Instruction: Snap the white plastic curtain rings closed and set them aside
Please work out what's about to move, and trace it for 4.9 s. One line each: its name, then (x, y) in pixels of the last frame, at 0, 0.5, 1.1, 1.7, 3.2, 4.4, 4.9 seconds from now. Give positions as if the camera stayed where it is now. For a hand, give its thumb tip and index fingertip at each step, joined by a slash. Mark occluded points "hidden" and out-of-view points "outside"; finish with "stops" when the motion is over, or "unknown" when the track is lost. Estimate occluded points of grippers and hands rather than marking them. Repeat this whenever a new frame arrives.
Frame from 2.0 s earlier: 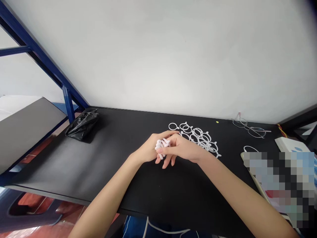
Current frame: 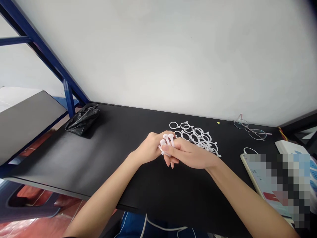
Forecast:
bunch of white curtain rings: (167, 142) (165, 141) (157, 130) (133, 131) stops
left hand: (171, 143)/(175, 141) (170, 143)/(171, 146) (151, 132)/(153, 136) (133, 132)/(131, 133) (170, 142)/(170, 141) (167, 126)/(170, 129) (166, 126)/(175, 130)
right hand: (160, 146)/(170, 169) (161, 149)/(171, 171) (173, 126)/(174, 127) (183, 125)/(186, 128) (180, 140)/(177, 138) (184, 141)/(184, 138) (176, 136)/(178, 133)

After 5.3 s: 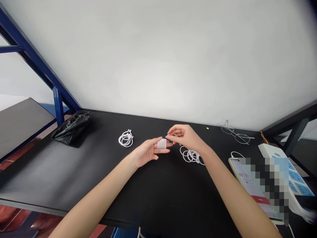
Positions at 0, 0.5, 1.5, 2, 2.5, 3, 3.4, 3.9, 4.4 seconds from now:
bunch of white curtain rings: (162, 143) (165, 143) (161, 152) (159, 156) (159, 145) (160, 146) (159, 153) (155, 150) (150, 151)
left hand: (162, 137)/(169, 141) (170, 153)/(174, 158) (176, 162)/(182, 171) (158, 169)/(158, 189) (161, 153)/(156, 147) (162, 149)/(166, 137) (158, 152)/(168, 143) (159, 151)/(169, 139) (162, 157)/(171, 141)
right hand: (167, 137)/(169, 136) (162, 148)/(155, 151) (158, 147)/(145, 147) (166, 175)/(157, 152) (156, 163)/(154, 151) (156, 161)/(156, 157) (156, 153)/(156, 162) (152, 156)/(151, 165) (146, 160)/(144, 171)

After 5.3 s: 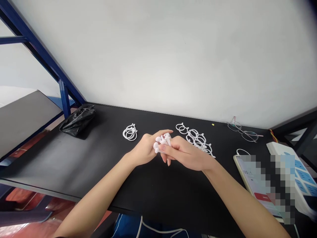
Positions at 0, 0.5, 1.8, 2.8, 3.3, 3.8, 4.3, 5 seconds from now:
bunch of white curtain rings: (162, 143) (161, 140) (139, 133) stops
bunch of white curtain rings: hidden hidden hidden hidden hidden (172, 135) (165, 138) (170, 138)
left hand: (165, 143)/(171, 132) (167, 141)/(173, 132) (177, 161)/(174, 162) (161, 139)/(159, 136) (183, 131)/(182, 128) (177, 135)/(175, 130) (159, 128)/(167, 125) (161, 130)/(170, 130)
right hand: (158, 145)/(165, 165) (159, 144)/(164, 162) (162, 124)/(162, 123) (203, 130)/(199, 129) (192, 140)/(190, 139) (196, 135)/(194, 134) (182, 130)/(185, 130) (177, 135)/(179, 136)

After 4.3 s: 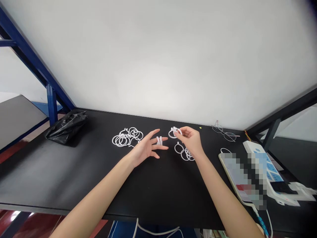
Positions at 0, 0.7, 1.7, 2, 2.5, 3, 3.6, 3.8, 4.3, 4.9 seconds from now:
bunch of white curtain rings: (159, 141) (163, 141) (162, 147) (160, 145) (159, 143) (159, 138) (166, 150) (165, 150) (164, 147) (166, 150)
left hand: (154, 131)/(161, 129) (156, 133)/(164, 133) (162, 140)/(162, 134) (163, 142)/(163, 135) (158, 136)/(160, 134) (163, 144)/(171, 150) (175, 169)/(178, 173) (174, 168)/(179, 173) (172, 156)/(177, 167) (161, 144)/(153, 157)
right hand: (174, 132)/(177, 132) (170, 138)/(171, 139) (164, 146)/(163, 142) (164, 144)/(165, 140) (165, 144)/(165, 145) (168, 138)/(163, 149) (163, 145)/(156, 145) (163, 145)/(155, 144) (166, 142)/(156, 140) (166, 154)/(164, 157)

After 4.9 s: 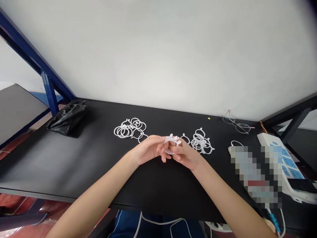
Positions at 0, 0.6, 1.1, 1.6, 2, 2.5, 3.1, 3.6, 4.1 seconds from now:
bunch of white curtain rings: (172, 143) (168, 144) (167, 148) (165, 146) (164, 148) (166, 149) (164, 150) stops
left hand: (166, 137)/(157, 150) (163, 145)/(170, 136) (163, 147)/(172, 142) (165, 148)/(166, 153) (169, 151)/(171, 152) (161, 145)/(170, 144) (163, 150)/(171, 150) (170, 150)/(162, 157) (170, 145)/(164, 157)
right hand: (172, 149)/(169, 151) (160, 148)/(161, 153) (165, 143)/(158, 156) (162, 151)/(157, 157) (159, 154)/(156, 168) (166, 142)/(157, 160) (166, 146)/(155, 162) (162, 155)/(156, 174) (162, 157)/(154, 171)

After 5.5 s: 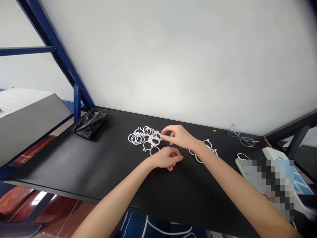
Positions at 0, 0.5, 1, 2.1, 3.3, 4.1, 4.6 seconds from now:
bunch of white curtain rings: hidden hidden (196, 149) (175, 147) (179, 147) stops
left hand: (185, 159)/(180, 162) (163, 145)/(160, 150) (167, 144)/(164, 150) (181, 147)/(177, 140) (168, 130)/(186, 138) (167, 130)/(181, 133) (162, 129)/(181, 135)
right hand: (161, 137)/(162, 136) (212, 149)/(210, 145) (198, 151)/(191, 153) (188, 147)/(187, 144) (199, 149)/(201, 150) (183, 140)/(182, 142) (186, 141)/(179, 144)

